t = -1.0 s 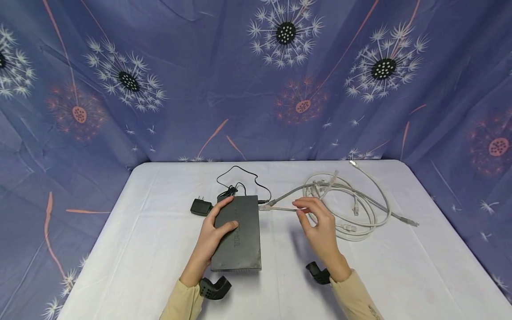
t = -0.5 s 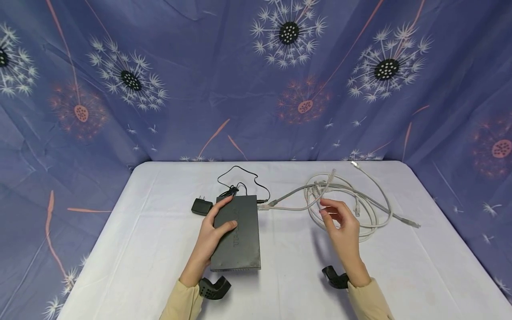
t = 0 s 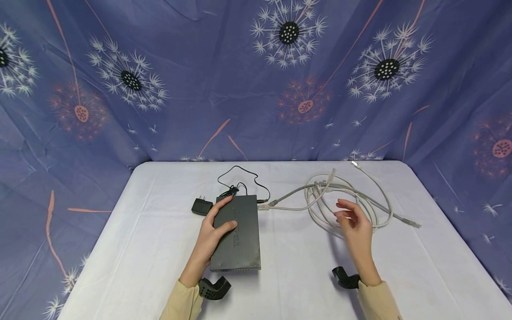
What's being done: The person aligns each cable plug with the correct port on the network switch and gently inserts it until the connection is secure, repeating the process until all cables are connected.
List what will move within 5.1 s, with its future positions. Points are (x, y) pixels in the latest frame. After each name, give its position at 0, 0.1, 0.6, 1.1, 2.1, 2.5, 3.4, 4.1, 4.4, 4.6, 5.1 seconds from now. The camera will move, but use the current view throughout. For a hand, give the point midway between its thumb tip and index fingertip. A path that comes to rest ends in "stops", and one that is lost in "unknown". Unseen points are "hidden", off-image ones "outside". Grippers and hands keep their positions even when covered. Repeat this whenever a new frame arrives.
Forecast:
white ethernet cable: (374, 223) (374, 223) (374, 223) (374, 223) (374, 223) (378, 223) (376, 229) (372, 231) stops
right hand: (343, 208) (343, 208) (344, 211) (342, 212) (341, 211) (347, 212) (343, 225) (331, 219) (330, 221) (331, 223) (332, 224)

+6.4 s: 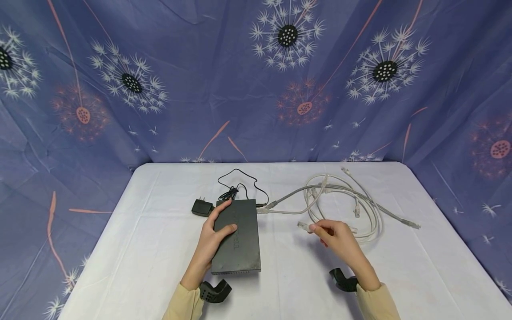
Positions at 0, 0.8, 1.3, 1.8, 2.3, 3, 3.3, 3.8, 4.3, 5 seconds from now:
white ethernet cable: (362, 233) (357, 235) (352, 236) (341, 231) stops
left hand: (237, 213) (239, 213) (240, 214) (242, 214) (243, 214) (245, 216) stops
right hand: (314, 231) (308, 224) (299, 224) (287, 222) (282, 221) (281, 223) stops

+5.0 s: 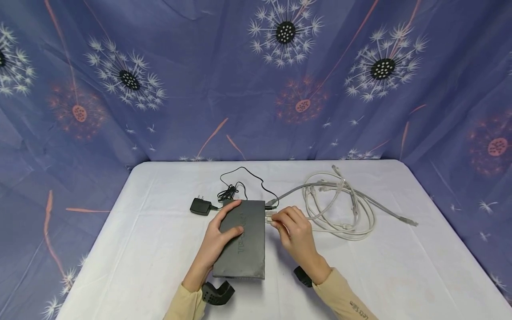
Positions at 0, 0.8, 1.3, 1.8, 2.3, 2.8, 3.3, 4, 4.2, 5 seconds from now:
right hand: (276, 220) (281, 216) (294, 200) (295, 192) (295, 190) (294, 187) (293, 186) (284, 192) (283, 193) (289, 193)

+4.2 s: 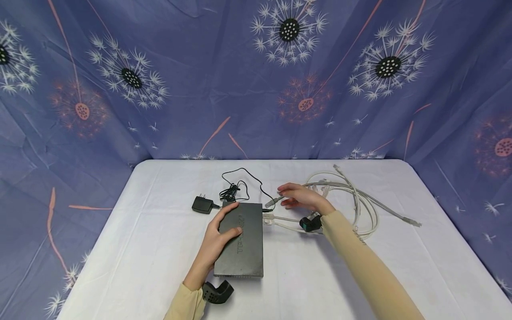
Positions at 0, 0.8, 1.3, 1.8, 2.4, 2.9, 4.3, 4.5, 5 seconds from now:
gray ethernet cable: (346, 187) (350, 186) (353, 188) (355, 190) (354, 194) (351, 197) (348, 203) stops
right hand: (285, 193) (291, 192) (293, 194) (296, 193) (293, 197) (289, 203) (279, 217) stops

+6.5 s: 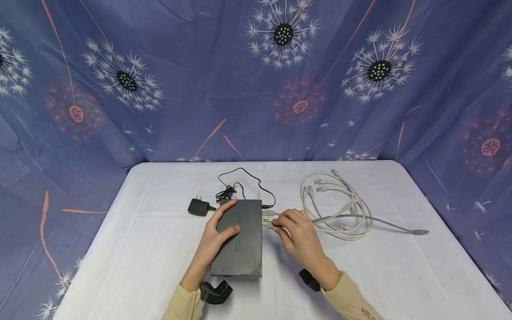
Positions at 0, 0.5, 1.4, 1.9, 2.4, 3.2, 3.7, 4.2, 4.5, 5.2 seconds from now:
gray ethernet cable: (346, 215) (347, 220) (348, 221) (350, 222) (357, 224) stops
right hand: (277, 226) (276, 230) (276, 229) (277, 232) (299, 208) (317, 197) (322, 197) (322, 197) (320, 199) (319, 199)

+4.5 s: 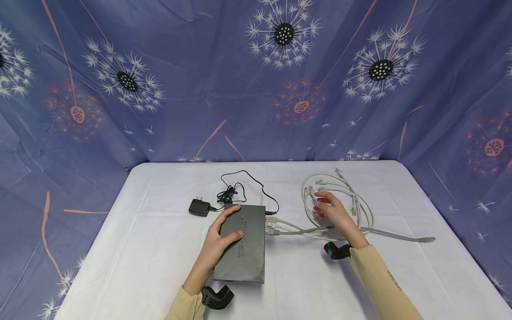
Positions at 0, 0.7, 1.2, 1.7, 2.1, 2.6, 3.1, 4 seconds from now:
right hand: (322, 199) (320, 200) (321, 198) (320, 194) (316, 191) (317, 185) (320, 180) (341, 175)

